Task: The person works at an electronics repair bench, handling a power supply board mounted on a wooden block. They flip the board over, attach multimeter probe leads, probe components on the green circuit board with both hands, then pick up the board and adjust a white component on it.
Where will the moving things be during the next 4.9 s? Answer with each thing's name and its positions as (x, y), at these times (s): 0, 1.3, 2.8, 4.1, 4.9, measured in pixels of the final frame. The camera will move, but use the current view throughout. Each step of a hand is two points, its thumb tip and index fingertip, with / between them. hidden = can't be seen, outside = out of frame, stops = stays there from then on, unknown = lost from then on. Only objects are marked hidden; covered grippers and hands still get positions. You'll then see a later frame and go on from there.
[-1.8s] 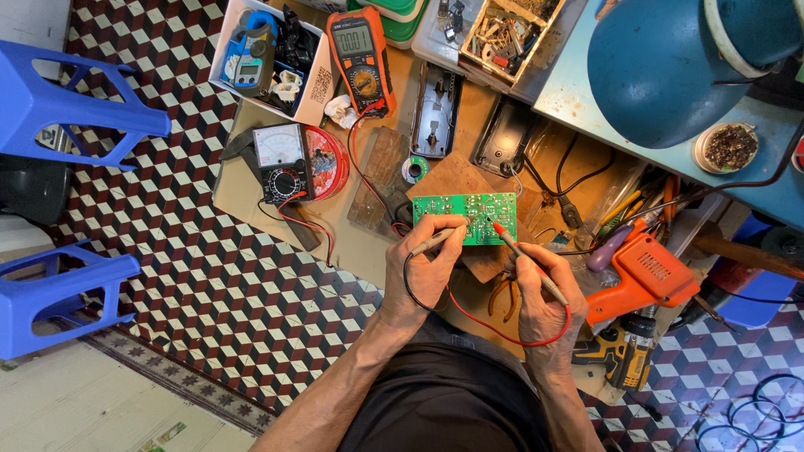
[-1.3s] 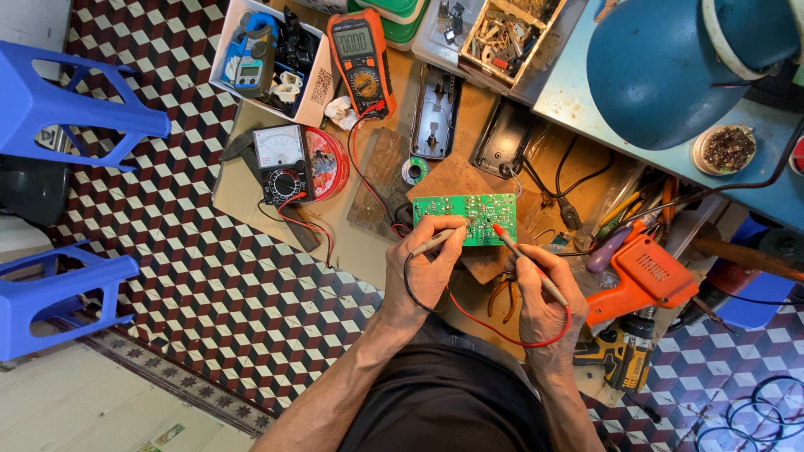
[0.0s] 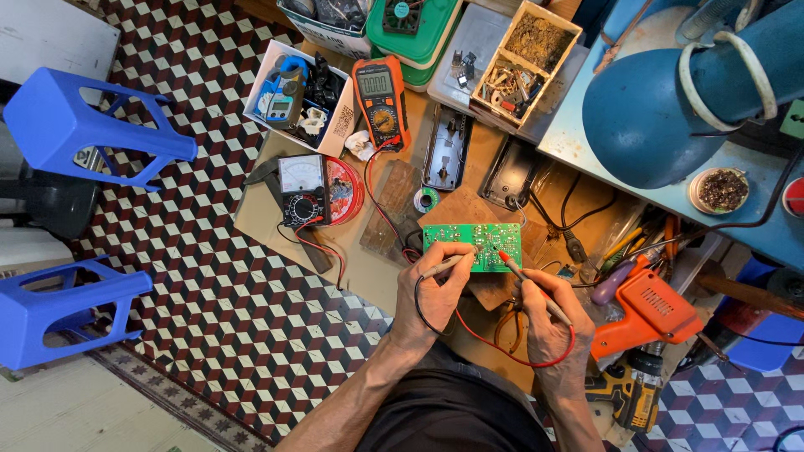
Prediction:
grey multimeter probe with red tip and lead: (534, 286) (536, 284) (538, 283) (544, 279) (545, 271)
right hand: (531, 286)/(527, 274) (532, 283)/(528, 271) (534, 282)/(526, 273) (538, 274)/(528, 270) (533, 261)/(526, 262)

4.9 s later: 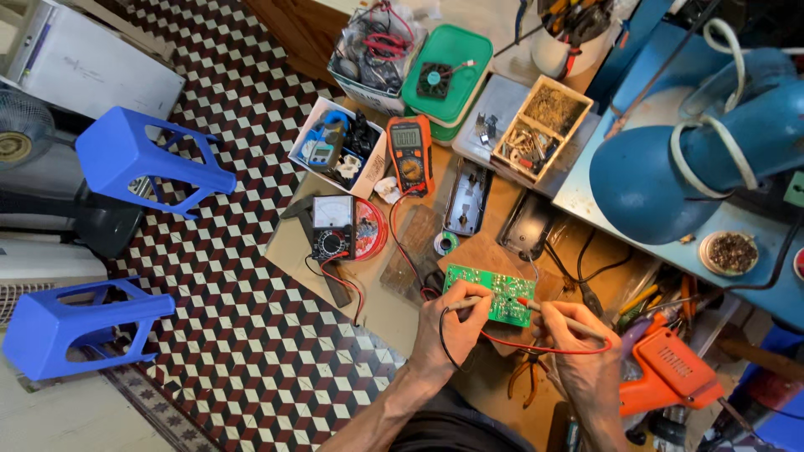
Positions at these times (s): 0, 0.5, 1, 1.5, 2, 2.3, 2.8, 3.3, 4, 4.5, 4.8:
grey multimeter probe with black lead: (467, 303) (461, 305) (431, 314) (437, 309) (448, 303) (448, 304) (446, 304) (450, 305) (448, 312) (441, 325) (441, 325)
grey multimeter probe with red tip and lead: (562, 320) (561, 319) (554, 330) (549, 332) (550, 331) (550, 332) (549, 332) (549, 332) (550, 334) (533, 359) (525, 356)
left hand: (486, 298)/(483, 295) (483, 302)/(482, 296) (453, 307)/(451, 298) (459, 304)/(460, 294) (470, 297)/(472, 288) (470, 298)/(471, 289) (467, 298)/(468, 289) (472, 300)/(473, 292) (469, 307)/(471, 299) (464, 319)/(465, 310) (464, 319)/(466, 310)
right hand: (549, 309)/(542, 310) (550, 308)/(544, 308) (539, 318)/(536, 312) (536, 324)/(535, 313) (537, 325)/(535, 315) (538, 327)/(537, 316) (535, 326)/(536, 314) (536, 326)/(537, 314) (537, 328)/(537, 316) (520, 357)/(521, 339) (511, 356)/(515, 336)

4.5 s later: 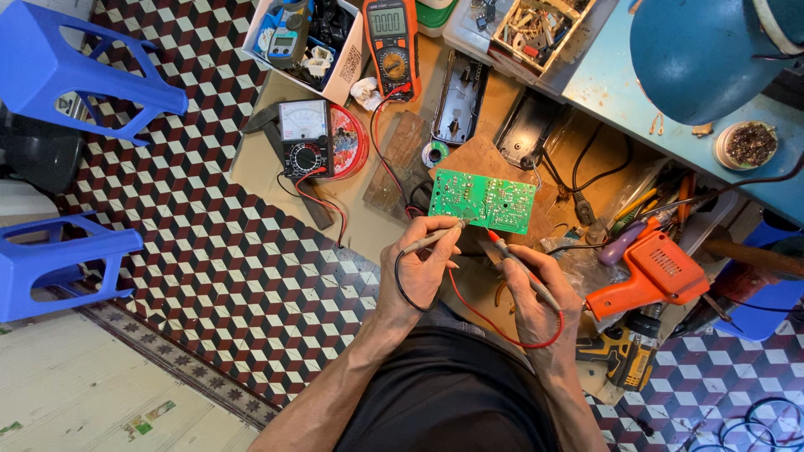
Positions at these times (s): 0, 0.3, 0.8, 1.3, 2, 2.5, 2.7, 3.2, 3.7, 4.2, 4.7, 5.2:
grey multimeter probe with black lead: (430, 240) (430, 239) (432, 228) (443, 205) (447, 207) (447, 210) (448, 215) (449, 215) (452, 212) (466, 205) (479, 193) (488, 195)
grey multimeter probe with red tip and lead: (524, 269) (516, 267) (552, 264) (550, 250) (550, 246) (550, 250) (549, 250) (550, 252) (562, 250) (560, 243) stops
left hand: (455, 232)/(455, 223) (455, 232)/(456, 223) (455, 221)/(458, 211) (466, 198)/(470, 189) (473, 200)/(476, 191) (471, 205)/(475, 196) (473, 209)/(476, 200) (475, 210)/(478, 201) (478, 209)/(481, 200) (493, 201)/(496, 190) (505, 191)/(503, 184) (513, 196)/(511, 186)
right hand: (511, 268)/(513, 251) (502, 267)/(507, 247) (539, 258)/(546, 245) (541, 250)/(546, 234) (544, 247)/(543, 231) (547, 249)/(543, 236) (546, 250)/(542, 238) (546, 252)/(542, 239) (558, 248)/(556, 236) (555, 238)/(553, 228) stops

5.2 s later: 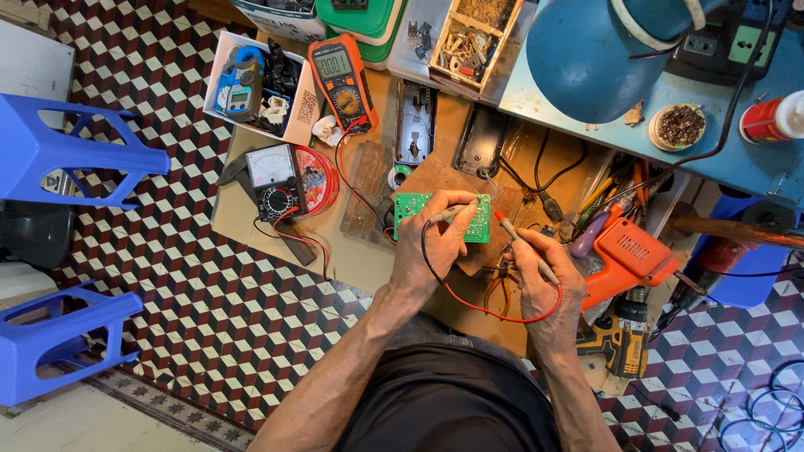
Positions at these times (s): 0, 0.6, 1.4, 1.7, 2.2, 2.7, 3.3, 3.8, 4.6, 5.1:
grey multimeter probe with black lead: (451, 212) (455, 209) (457, 210) (455, 208) (458, 212) (458, 211) (462, 211) (433, 234) (347, 233) (356, 220)
grey multimeter probe with red tip and lead: (528, 247) (527, 247) (526, 245) (526, 244) (534, 249) (531, 247) (533, 244) (535, 247) (505, 304) (474, 311)
left hand: (474, 210)/(472, 201) (477, 207)/(476, 197) (477, 207)/(476, 198) (475, 205)/(473, 197) (480, 207)/(477, 198) (479, 207)/(477, 199) (481, 207)/(478, 199) (459, 224)/(456, 211) (376, 224)/(380, 215) (390, 216)/(393, 207)
right hand: (521, 247)/(516, 234) (521, 246)/(517, 234) (521, 246)/(516, 234) (519, 244)/(515, 232) (527, 244)/(524, 233) (527, 243)/(522, 233) (529, 244)/(525, 235) (528, 245)/(527, 232) (501, 303)/(503, 286) (469, 312)/(478, 299)

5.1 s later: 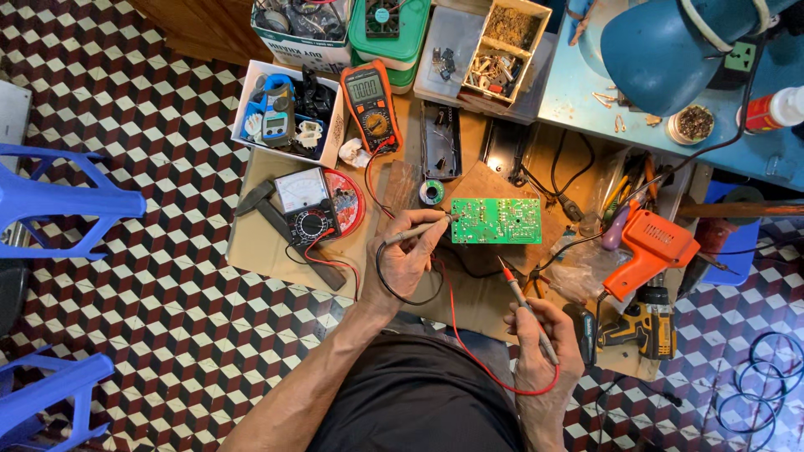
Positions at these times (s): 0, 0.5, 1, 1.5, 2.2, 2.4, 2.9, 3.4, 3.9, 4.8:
grey multimeter probe with black lead: (415, 232) (401, 236) (405, 237) (407, 243) (383, 251) (372, 257) (383, 209) (407, 241) stops
grey multimeter probe with red tip and lead: (529, 313) (531, 290) (533, 286) (537, 297) (539, 302) (524, 309) (535, 285) hidden hidden hidden
left hand: (442, 227)/(440, 219) (423, 233)/(423, 225) (429, 237)/(428, 230) (431, 244)/(431, 237) (402, 251)/(401, 239) (378, 255)/(386, 243) (385, 239)/(396, 201) (588, 259)/(613, 227) (579, 291)/(587, 270) (665, 113)/(672, 61)
right hand: (526, 313)/(528, 301) (527, 290)/(529, 279) (529, 286)/(531, 276) (534, 295)/(535, 283) (537, 303)/(538, 293) (522, 312)/(522, 303) (531, 304)/(542, 270) (771, 68)/(770, 55) (667, 44)/(676, 20) (661, 53)/(674, 39)

